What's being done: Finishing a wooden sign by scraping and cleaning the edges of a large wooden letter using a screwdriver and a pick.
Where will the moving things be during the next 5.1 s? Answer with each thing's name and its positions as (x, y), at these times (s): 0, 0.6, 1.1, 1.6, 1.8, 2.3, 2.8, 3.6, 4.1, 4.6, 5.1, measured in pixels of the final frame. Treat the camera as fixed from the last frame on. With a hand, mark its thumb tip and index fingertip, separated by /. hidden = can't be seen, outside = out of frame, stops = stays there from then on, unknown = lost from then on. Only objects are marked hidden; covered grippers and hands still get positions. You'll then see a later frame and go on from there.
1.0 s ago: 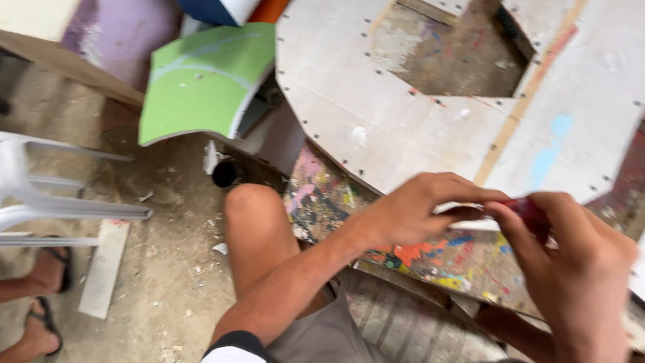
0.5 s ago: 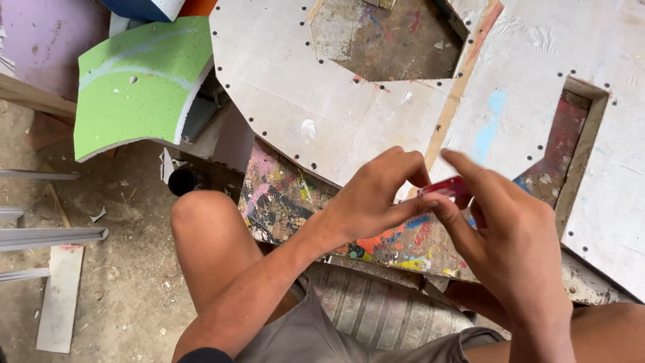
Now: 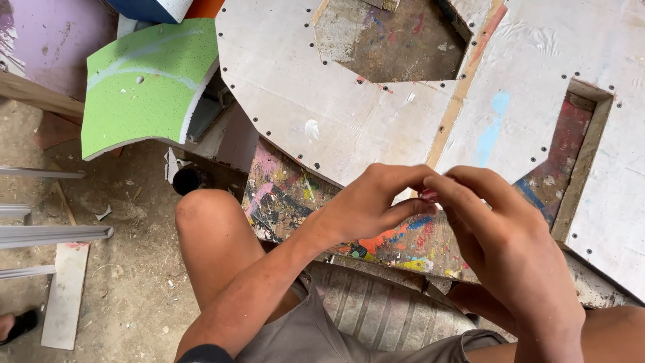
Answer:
red-handled screwdriver: (431, 195) (433, 194) (431, 197) (434, 189) (436, 186) (442, 190) (442, 188) (432, 190) (429, 189) (438, 188) (445, 188)
left hand: (437, 205)/(442, 197) (435, 207)/(447, 195) (435, 207)/(438, 200) (437, 204)/(447, 194) (443, 202)/(419, 185) (443, 211)/(438, 190) (433, 209)/(439, 190) (445, 209)/(434, 187) (438, 213)/(411, 187) (424, 202)/(438, 180) (423, 203)/(443, 186)
right hand: (451, 207)/(431, 176) (461, 212)/(428, 176) (447, 214)/(435, 190) (450, 211)/(443, 169) (436, 205)/(437, 154) (440, 213)/(439, 154) (456, 203)/(446, 143) (435, 195)/(431, 167) (445, 195)/(439, 167) (452, 204)/(444, 150) (461, 195)/(472, 147)

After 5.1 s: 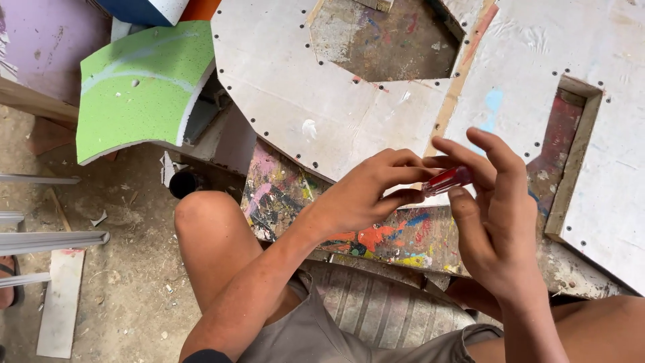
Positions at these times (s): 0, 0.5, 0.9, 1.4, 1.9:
red-handled screwdriver: (445, 182) (517, 173) (558, 190) (532, 220) (547, 228)
left hand: (424, 198)/(442, 181) (418, 198)/(425, 179) (400, 199)/(394, 200) (391, 204)/(386, 202) (395, 202)/(384, 204)
right hand: (462, 189)/(471, 141) (526, 161)/(543, 151) (563, 177)/(583, 172) (544, 213)/(562, 204) (570, 237)/(588, 225)

